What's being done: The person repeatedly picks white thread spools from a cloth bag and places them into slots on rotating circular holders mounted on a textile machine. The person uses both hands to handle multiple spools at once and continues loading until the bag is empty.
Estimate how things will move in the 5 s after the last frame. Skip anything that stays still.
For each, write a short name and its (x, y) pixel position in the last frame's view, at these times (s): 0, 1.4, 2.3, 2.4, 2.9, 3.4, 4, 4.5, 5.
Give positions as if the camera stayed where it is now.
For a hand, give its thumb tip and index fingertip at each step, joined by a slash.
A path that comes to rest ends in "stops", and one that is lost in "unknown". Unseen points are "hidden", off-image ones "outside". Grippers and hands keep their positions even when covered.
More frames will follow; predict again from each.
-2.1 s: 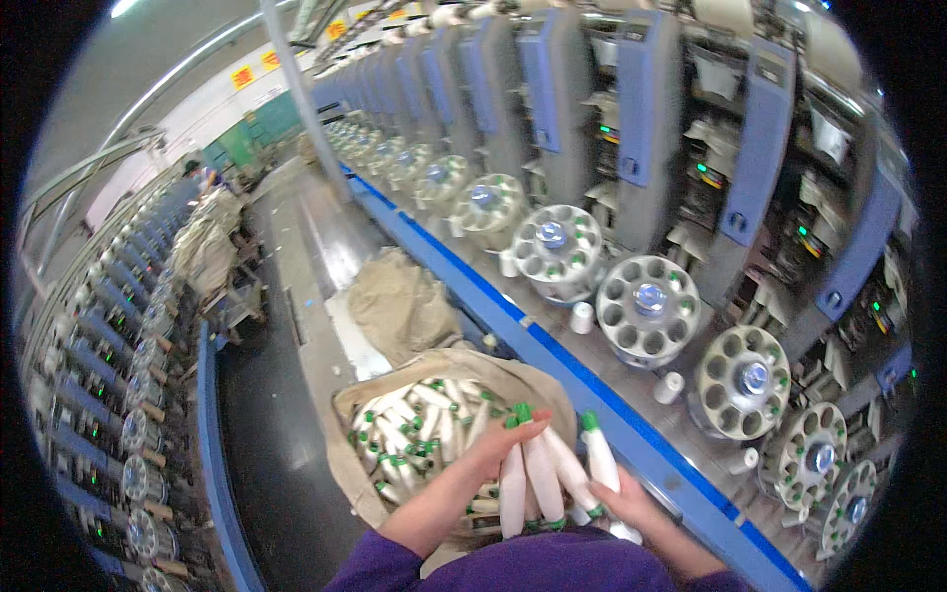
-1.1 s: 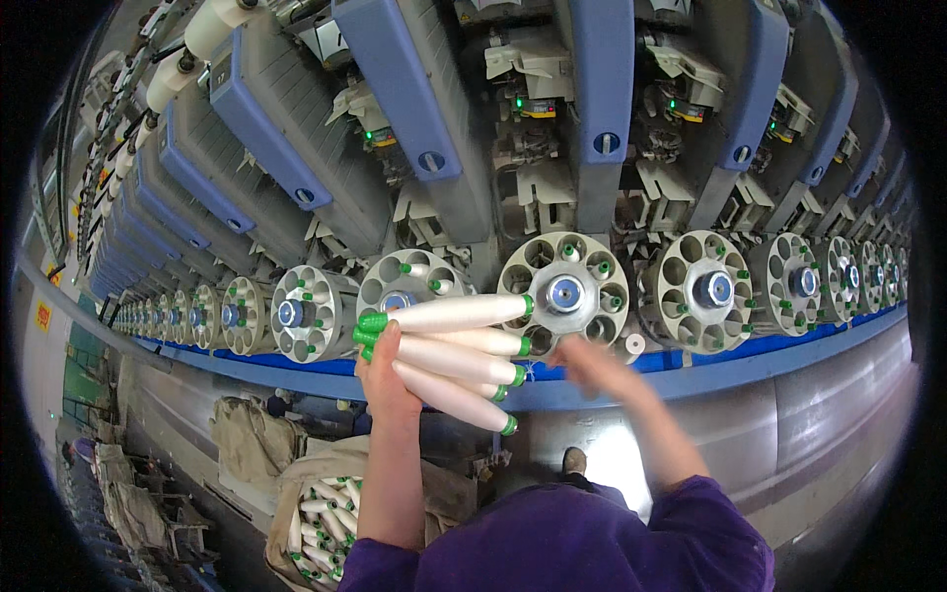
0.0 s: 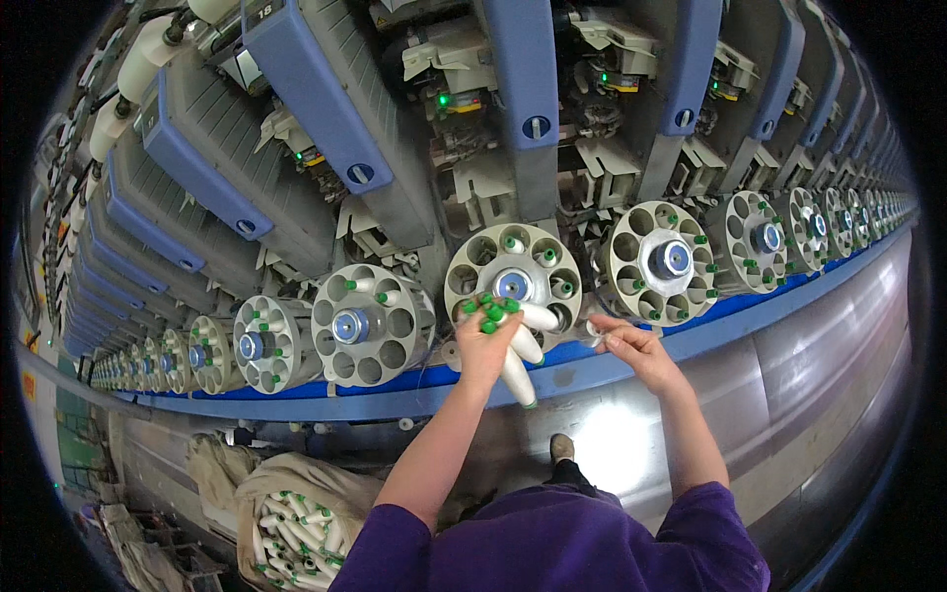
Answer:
bunch of white thread spools with green tips: (512, 337) (345, 425) (359, 390) (362, 389) (361, 381) (424, 301) (443, 300) hidden hidden
left hand: (515, 314)/(504, 305) (302, 417)/(296, 386) (305, 389)/(299, 359) (308, 390)/(301, 358) (306, 380)/(297, 349) (418, 283)/(409, 269) (440, 313)/(440, 306) (282, 521)/(282, 519) (298, 517)/(283, 521)
right hand: (617, 336)/(610, 349) (373, 434)/(378, 426) (416, 372)/(403, 376) (415, 373)/(404, 377) (617, 258)/(605, 248) (506, 303)/(499, 309) (524, 283)/(531, 283) (376, 392)/(372, 374) (301, 500)/(300, 482)

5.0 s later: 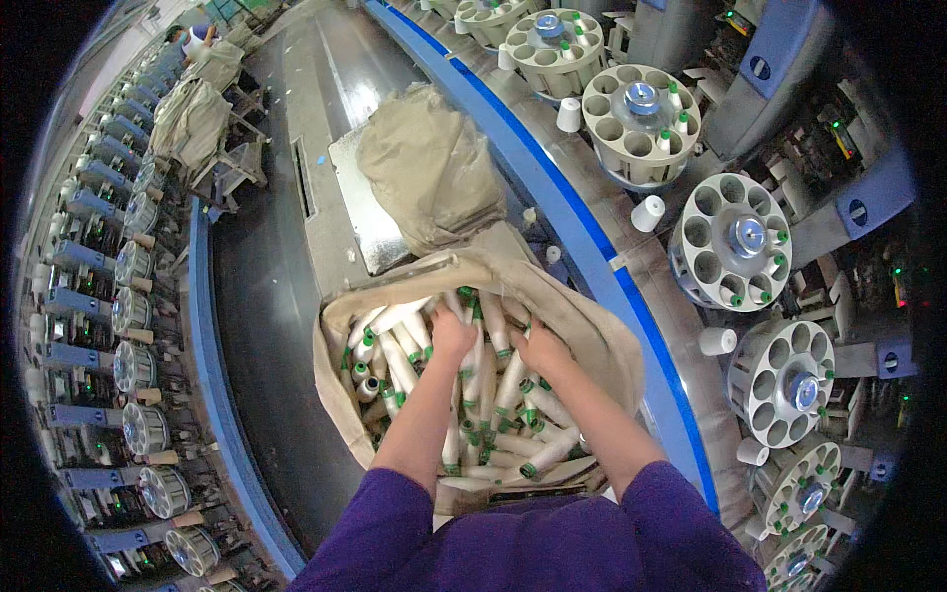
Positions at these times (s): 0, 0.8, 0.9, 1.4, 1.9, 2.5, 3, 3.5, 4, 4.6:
bunch of white thread spools with green tips: hidden (485, 327) (489, 323) (604, 454) (758, 409) (792, 402) (780, 381) (773, 391) (787, 415) (795, 438)
left hand: (473, 327)/(441, 299) (498, 345)/(490, 327) (511, 351)/(504, 337) (624, 422)/(636, 403) (789, 347)/(787, 336) (819, 352)/(814, 333) (802, 324)/(794, 313) (801, 331)/(793, 319) (813, 379)/(807, 363) (783, 453)/(795, 447)
right hand: (517, 335)/(533, 313) (604, 322)/(603, 310) (636, 312)/(631, 302) (630, 437)/(634, 404) (780, 459)/(762, 417) (770, 536)/(758, 544) (768, 442)/(775, 440) (753, 562)/(753, 551) (776, 519)/(770, 514) (819, 538)/(813, 532)

